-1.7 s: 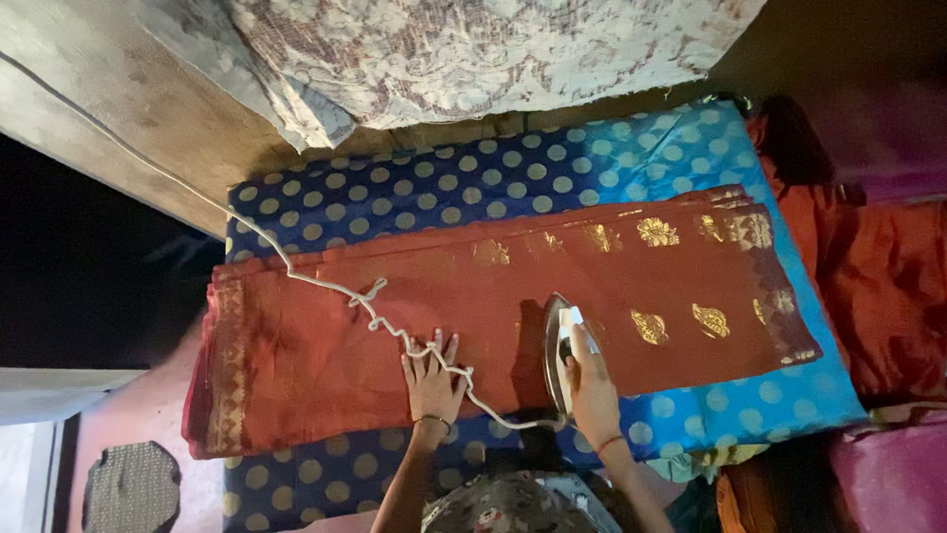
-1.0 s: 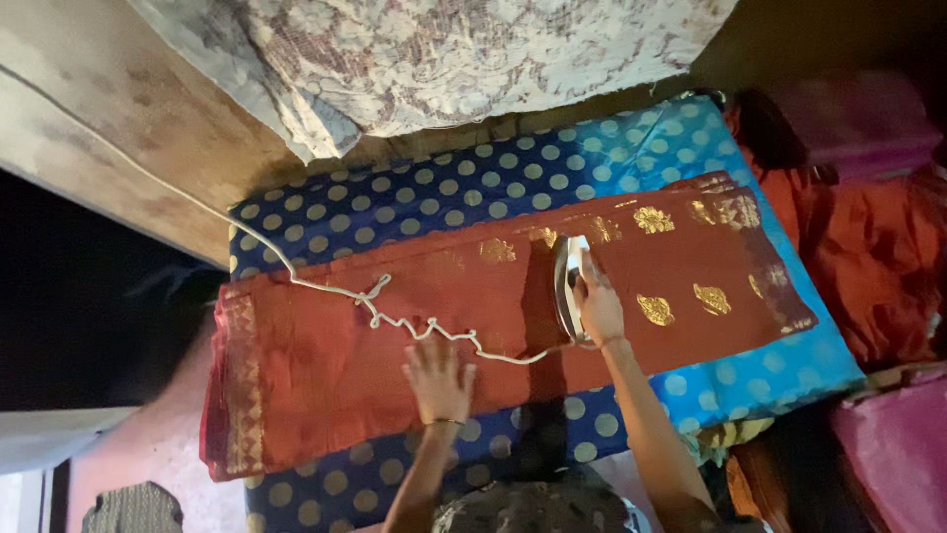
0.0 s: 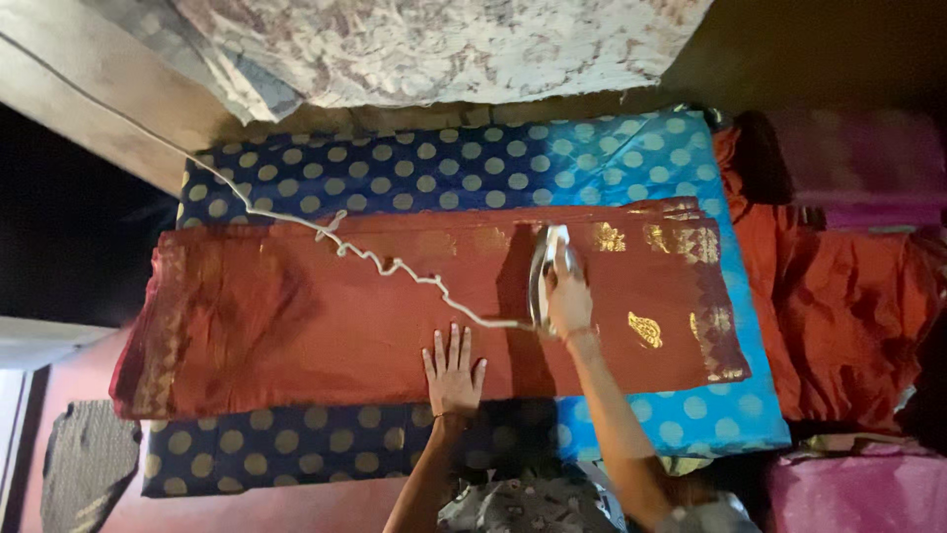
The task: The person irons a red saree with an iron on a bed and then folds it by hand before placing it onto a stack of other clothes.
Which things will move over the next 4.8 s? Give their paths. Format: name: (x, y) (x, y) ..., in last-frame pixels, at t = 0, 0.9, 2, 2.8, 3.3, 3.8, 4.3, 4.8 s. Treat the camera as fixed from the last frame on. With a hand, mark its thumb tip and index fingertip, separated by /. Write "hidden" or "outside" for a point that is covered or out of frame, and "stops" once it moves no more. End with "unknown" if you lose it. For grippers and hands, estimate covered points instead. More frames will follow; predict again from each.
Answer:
white and steel corded iron: (549, 278) (557, 270) (589, 260) (615, 299) (623, 305) (633, 308) (633, 263) (495, 327)
left hand: (483, 360)/(464, 328) (489, 348)/(474, 315) (492, 351)/(477, 317) (493, 351)/(479, 319) (524, 334)/(511, 297) (522, 339)/(510, 303) (492, 366)/(473, 331) (316, 350)/(281, 325)
right hand: (549, 274)/(561, 237) (564, 272)/(571, 233) (596, 258)/(610, 218) (622, 304)/(636, 264) (626, 311)/(643, 271) (638, 316)/(657, 277) (633, 263)/(650, 220) (506, 328)/(514, 286)

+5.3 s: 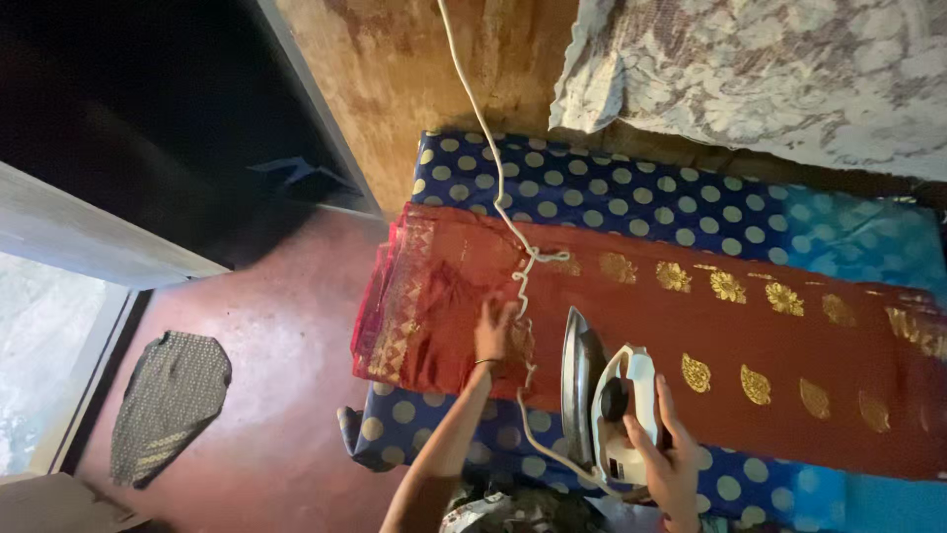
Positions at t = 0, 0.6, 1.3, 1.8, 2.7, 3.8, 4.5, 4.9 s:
white and steel corded iron: (610, 407) (540, 365) (524, 288) (519, 360) (514, 347) (512, 358) (511, 282) (508, 376)
left hand: (509, 308)/(501, 298) (400, 342)/(402, 326) (429, 339)/(437, 317) (453, 351)/(450, 327) (471, 368)/(435, 318) (473, 373)/(432, 326) (469, 369)/(433, 324) (472, 371)/(440, 328)
right hand: (634, 421)/(659, 378) (546, 371)/(562, 331) (525, 287)/(544, 250) (524, 361)/(541, 322) (517, 350)/(533, 309) (516, 363)/(532, 323) (514, 275)/(531, 238) (511, 377)/(529, 338)

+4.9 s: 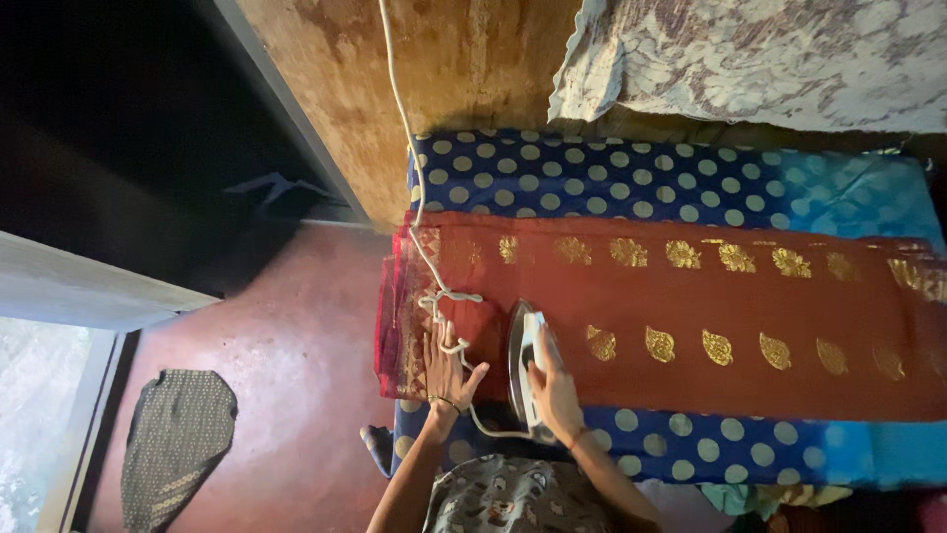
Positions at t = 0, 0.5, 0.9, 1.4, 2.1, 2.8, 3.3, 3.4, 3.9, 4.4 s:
white and steel corded iron: (528, 366) (516, 293) (532, 328) (518, 294) (518, 356) (495, 273) (513, 349) (512, 353) (495, 286) (511, 354)
left hand: (488, 364)/(450, 324) (455, 338)/(456, 332) (530, 378)/(522, 375) (474, 354)/(446, 319) (455, 357)/(446, 326) (459, 362)/(447, 326) (493, 318)/(471, 290) (515, 332)/(506, 302) (446, 311)/(437, 285) (446, 350)/(430, 321)
right hand: (530, 367)/(545, 326) (517, 286)/(523, 247) (547, 314)/(515, 328) (512, 283)/(513, 284) (514, 357)/(511, 346) (485, 256)/(486, 260) (517, 353)/(519, 336) (519, 347)/(522, 332) (490, 267)/(481, 236) (504, 343)/(506, 335)

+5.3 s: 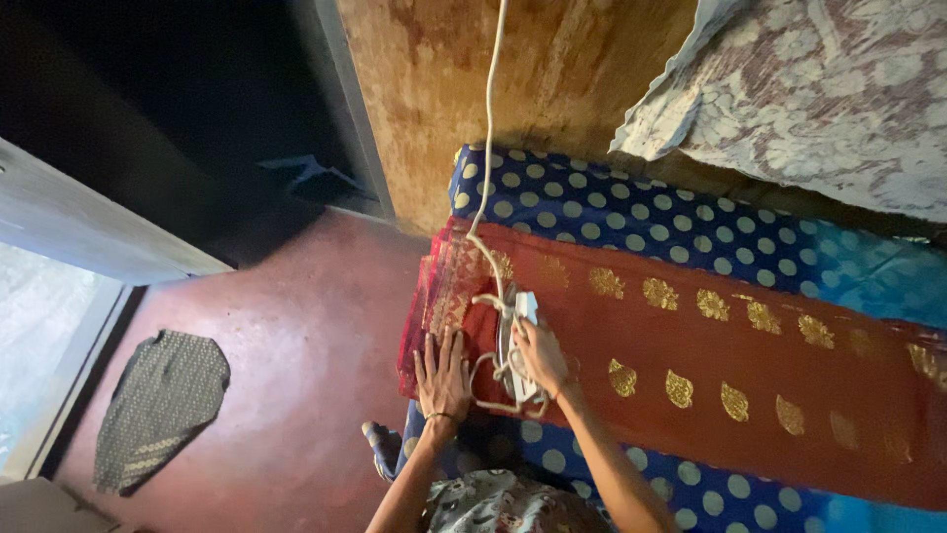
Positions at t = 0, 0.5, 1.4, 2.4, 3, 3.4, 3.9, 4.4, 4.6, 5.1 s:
white and steel corded iron: (519, 346) (517, 317) (507, 336) (493, 359) (490, 313) (488, 358) (516, 293) (532, 372) (542, 326) (548, 327)
left hand: (465, 363)/(457, 332) (480, 366)/(471, 348) (447, 361)/(444, 359) (441, 366)/(430, 345) (422, 361)/(421, 341) (421, 362)/(424, 342) (438, 364)/(431, 344) (450, 362)/(445, 349) (454, 363)/(447, 348) (476, 371)/(462, 337)
right hand: (515, 332)/(515, 327) (509, 303)/(509, 306) (501, 319)/(492, 322) (487, 347)/(481, 350) (485, 297)/(484, 298) (482, 347)/(482, 348) (510, 270)/(512, 264) (527, 357)/(527, 358) (537, 307)/(535, 310) (543, 310)/(541, 312)

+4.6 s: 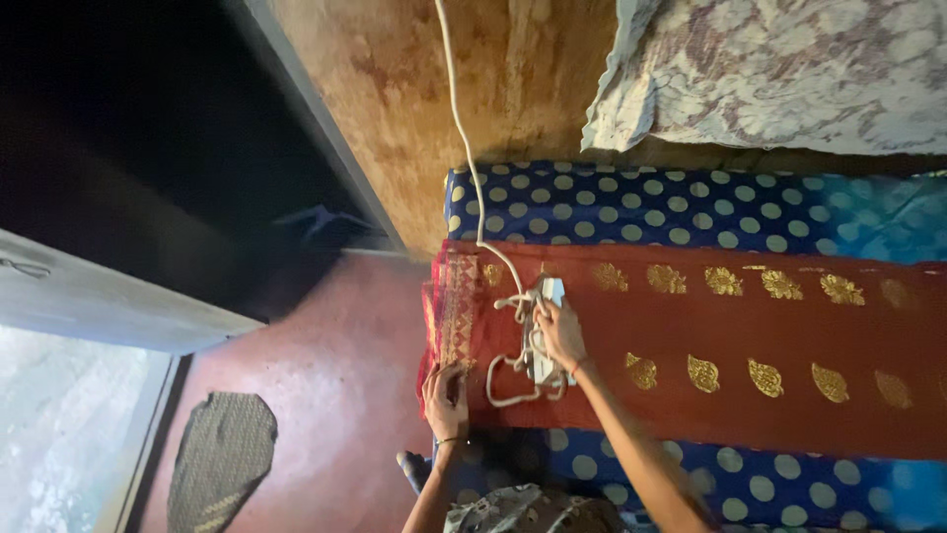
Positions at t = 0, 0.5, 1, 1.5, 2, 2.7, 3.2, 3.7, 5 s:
white and steel corded iron: (546, 330) (553, 330) (562, 361) (571, 318) (593, 393) (609, 342) (612, 364) (613, 363) (547, 350)
red saree with gold motifs: (703, 341) (703, 341) (703, 341) (703, 341) (703, 341) (703, 341) (702, 348) (708, 343) (682, 347)
left hand: (463, 378)/(454, 365) (486, 384)/(468, 352) (494, 385)/(493, 354) (493, 388)/(491, 357) (492, 389)/(490, 359) (433, 359)/(388, 360) (443, 356)/(419, 359) (449, 339)/(437, 321) (493, 387)/(472, 353)
right hand: (537, 311)/(536, 315) (545, 314)/(544, 315) (556, 344)/(552, 344) (561, 298)/(563, 296) (588, 382)/(587, 380) (604, 321)/(604, 317) (609, 346)/(609, 347) (612, 344)/(609, 346) (540, 337)/(540, 342)

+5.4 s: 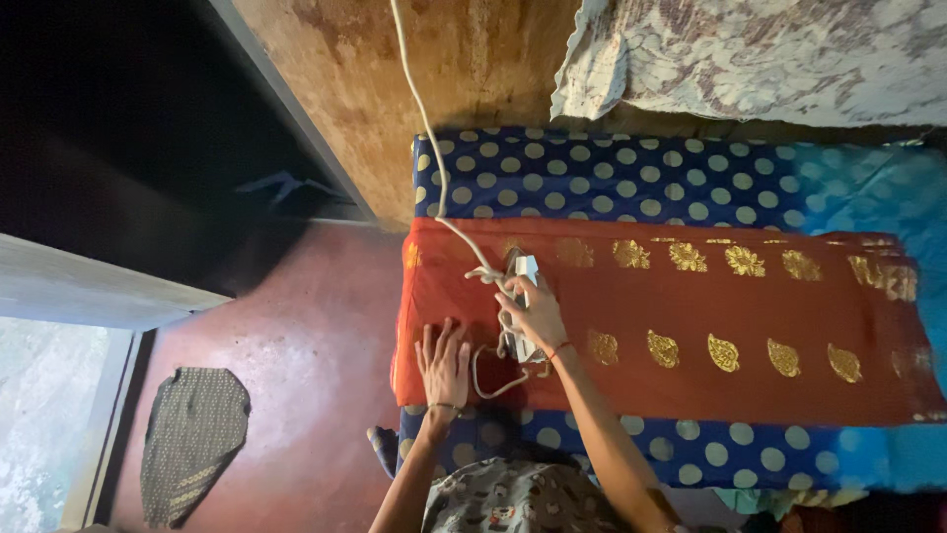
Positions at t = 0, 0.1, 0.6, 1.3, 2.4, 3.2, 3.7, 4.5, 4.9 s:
white and steel corded iron: (521, 306) (524, 305) (524, 302) (521, 305) (542, 260) (558, 290) (566, 328) (568, 351) (580, 270)
left hand: (471, 345)/(460, 318) (485, 316)/(461, 289) (385, 296)/(376, 287) (457, 322)/(441, 303) (483, 373)/(480, 364) (501, 347)/(478, 310) stops
right hand: (505, 292)/(510, 286) (515, 282)/(522, 268) (520, 283)/(537, 263) (518, 294)/(535, 265) (542, 243)/(559, 219) (560, 279)/(573, 252) (565, 317)/(583, 292) (561, 335)/(586, 310) (580, 266)/(595, 233)

